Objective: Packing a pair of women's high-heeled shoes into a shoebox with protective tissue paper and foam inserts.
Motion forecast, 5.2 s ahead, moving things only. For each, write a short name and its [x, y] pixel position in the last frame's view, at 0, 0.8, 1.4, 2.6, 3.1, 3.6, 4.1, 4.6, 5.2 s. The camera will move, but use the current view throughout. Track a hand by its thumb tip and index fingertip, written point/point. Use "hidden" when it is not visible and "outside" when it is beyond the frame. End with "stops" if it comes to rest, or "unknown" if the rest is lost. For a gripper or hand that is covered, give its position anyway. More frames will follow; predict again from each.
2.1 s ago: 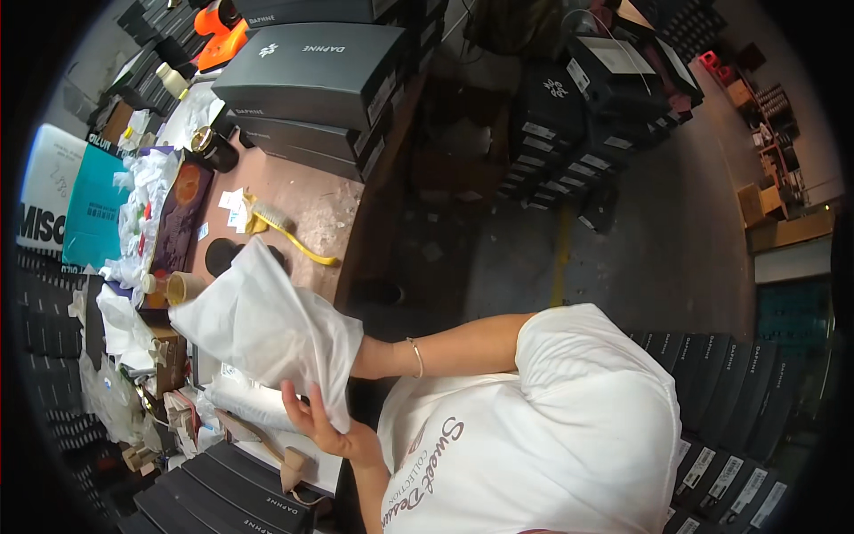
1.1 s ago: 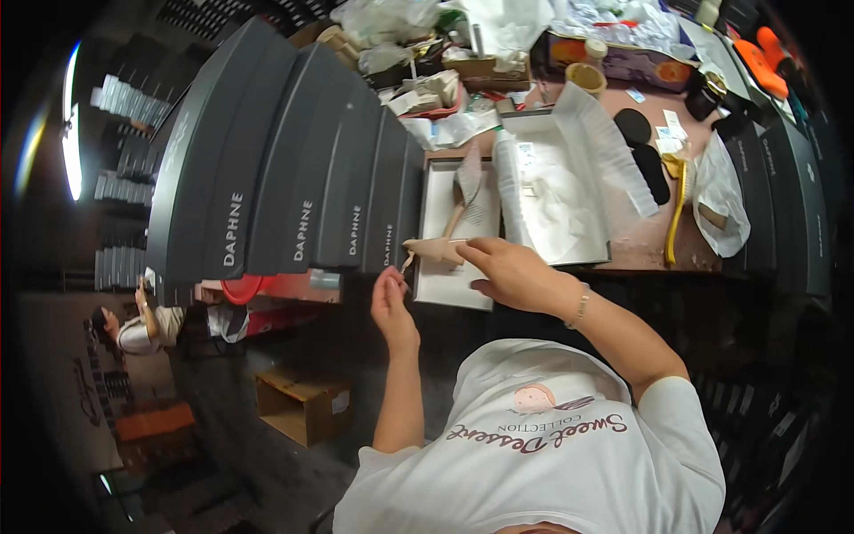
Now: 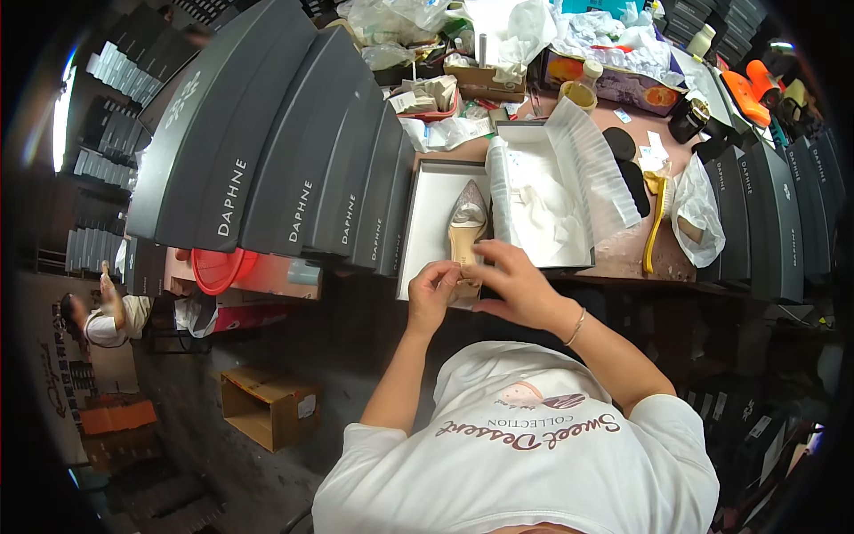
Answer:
beige high-heeled shoe with glitter toe: [464, 234] [466, 238] [465, 238] [470, 237] [451, 239] [482, 245] [443, 222] stops
small beige strap piece with gold buckle: hidden hidden hidden [469, 208] [451, 231] [479, 253] [485, 267] [622, 162] [597, 156]
left hand: [456, 270]/[458, 266] [458, 263]/[461, 264] [447, 273]/[449, 273] [459, 261]/[452, 248] [449, 259]/[441, 236] [478, 266]/[465, 235] [469, 258]/[466, 241] [464, 253]/[461, 269] [525, 240]/[527, 248]
right hand: [484, 288]/[475, 265] [499, 314]/[493, 302] [533, 319]/[527, 315] [478, 223]/[477, 212] [460, 246]/[458, 235] [498, 268]/[494, 250] [501, 268]/[498, 257] [622, 184]/[628, 169] [546, 285]/[533, 278]

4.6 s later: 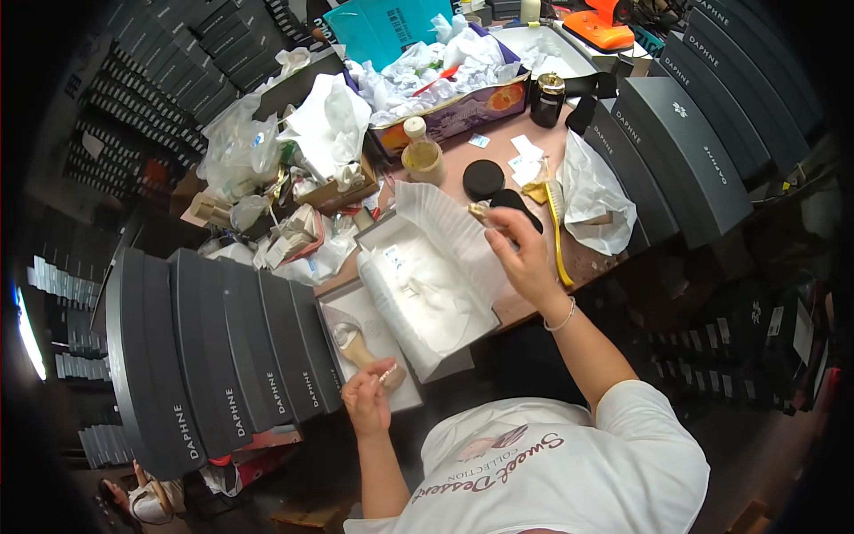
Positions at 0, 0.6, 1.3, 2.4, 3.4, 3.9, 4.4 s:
open shoebox with foam lining: [424, 291] [438, 293] [442, 299] stops
small thread snips: hidden [395, 194] [382, 186] [407, 415] [394, 419] [388, 427] [417, 411]
small beige strap piece with gold buckle: [479, 211] [458, 212] hidden hidden hidden hidden hidden
left hand: [374, 378]/[379, 391] [423, 337]/[431, 341] [392, 366]/[391, 357] [415, 421]/[413, 410] [365, 444]/[378, 448] [402, 447]/[408, 449] [385, 440]/[408, 435]
right hand: [481, 243]/[482, 221] [463, 365]/[451, 361] [404, 184]/[401, 181] [424, 419]/[419, 402] [410, 432]/[383, 400] [403, 434]/[401, 417] [416, 419]/[406, 394]

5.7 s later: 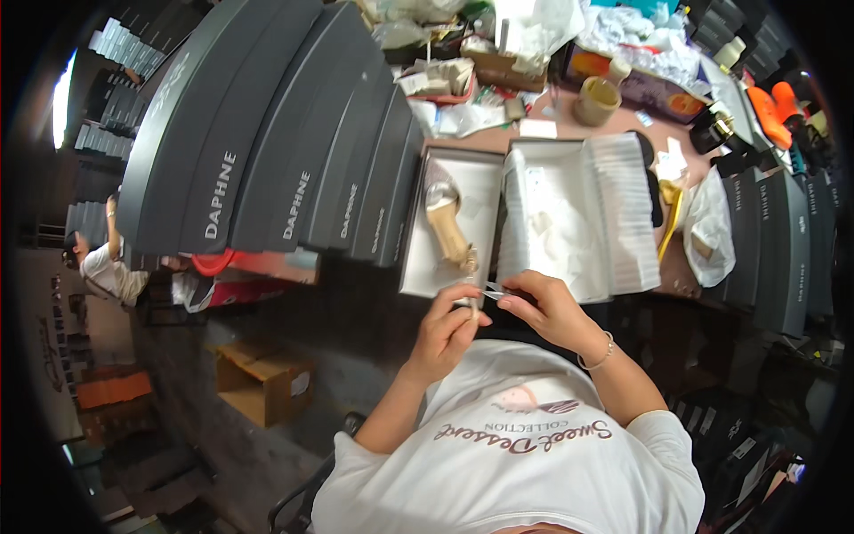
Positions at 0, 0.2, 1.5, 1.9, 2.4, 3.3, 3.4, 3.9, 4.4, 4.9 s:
small thread snips: [499, 292] [500, 208] hidden hidden hidden hidden hidden hidden hidden hidden
small beige strap piece with gold buckle: hidden hidden [501, 315] [504, 320] [504, 304] [510, 307] [511, 306] [517, 302] stops
left hand: [473, 321]/[479, 319] [450, 295]/[446, 290] [486, 313]/[489, 306] [492, 320]/[501, 309] [494, 304]/[514, 300] [499, 305]/[512, 303] [501, 305]/[513, 301] [504, 314]/[513, 300] stops
right hand: [501, 304]/[503, 288] [505, 220]/[510, 205] [504, 327]/[504, 315] [512, 330]/[512, 318] [510, 311]/[500, 297] [514, 314]/[510, 297] [515, 312]/[511, 299] [529, 295]/[520, 293] [528, 304]/[521, 299] [528, 307]/[526, 301]

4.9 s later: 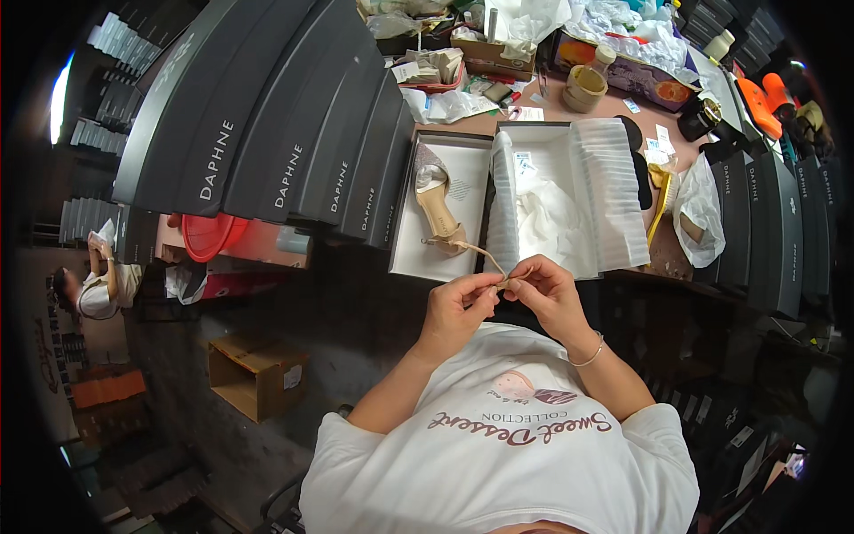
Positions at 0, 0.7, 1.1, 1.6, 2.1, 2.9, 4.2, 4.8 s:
small beige strap piece with gold buckle: [503, 283] [477, 284] [467, 276] [499, 268] [507, 269] [506, 273] [502, 279] [489, 283]
left hand: [492, 291]/[498, 276] [469, 294]/[481, 256] [453, 276]/[462, 253] [485, 283]/[493, 265] [495, 278]/[499, 260] [496, 283]/[502, 262] [496, 280]/[501, 265] [473, 290]/[483, 277]
right hand: [513, 282]/[511, 277] [492, 290]/[485, 273] [475, 289]/[478, 269] [507, 264]/[500, 267] [520, 263]/[518, 262] [513, 270]/[514, 267] [507, 294]/[504, 284] [508, 297]/[501, 280]

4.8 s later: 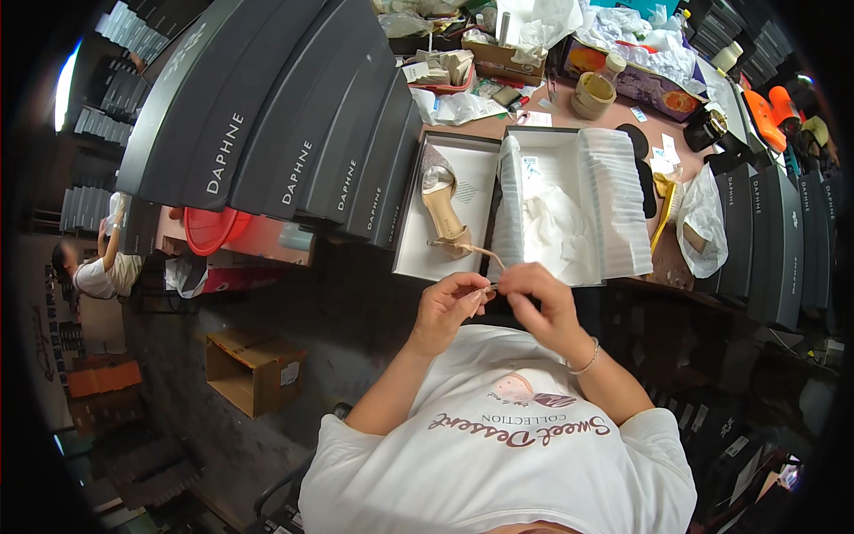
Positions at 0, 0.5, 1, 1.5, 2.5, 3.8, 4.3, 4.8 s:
small beige strap piece with gold buckle: [492, 287] [485, 306] [490, 309] [496, 309] [491, 271] [513, 285] [511, 286] [474, 254]
left hand: [476, 294]/[486, 281] [478, 310]/[489, 298] [482, 314]/[496, 301] [484, 310]/[499, 300] [491, 298]/[493, 274] [507, 288]/[509, 275] [501, 292]/[505, 281] [450, 228]/[455, 218]
right hand: [511, 301]/[505, 284] [493, 305]/[492, 306] [497, 310]/[496, 308] [492, 320]/[500, 316] [501, 292]/[493, 284] [521, 280]/[524, 288] [522, 269]/[511, 269] [552, 233]/[537, 222]

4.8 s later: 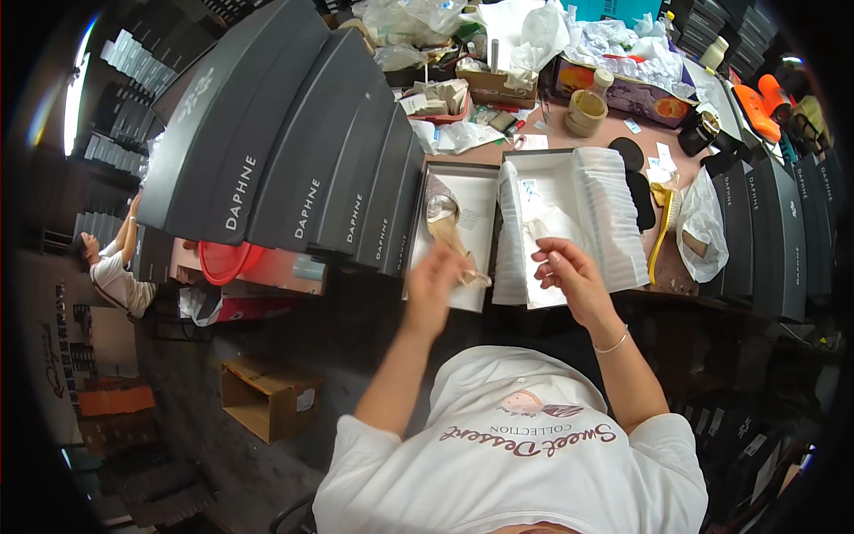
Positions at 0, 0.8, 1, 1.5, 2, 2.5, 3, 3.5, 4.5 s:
beige high-heeled shoe with glitter toe: [444, 227] [478, 237] [567, 269] [675, 308] [614, 309] [593, 271] [586, 274] [604, 235] [577, 227]
white tissue shoe bag: [551, 230] [551, 230] [551, 230] [541, 239] [609, 237] [586, 211] [576, 196] [588, 204] [561, 221]
left hand: [454, 256]/[458, 245] [464, 272]/[450, 240] [522, 284]/[528, 247] [535, 198]/[538, 196] [567, 223]/[575, 209] [546, 234]/[554, 212] [542, 219]/[548, 202] [553, 258]/[589, 245] [565, 338]/[571, 316]
right hand: [551, 254]/[537, 244] [466, 324]/[488, 244] [550, 315]/[566, 256] [665, 349]/[657, 307] [619, 325]/[610, 285] [610, 267]/[593, 256] [619, 284]/[577, 270] [609, 221]/[577, 208] [564, 206]/[555, 184]

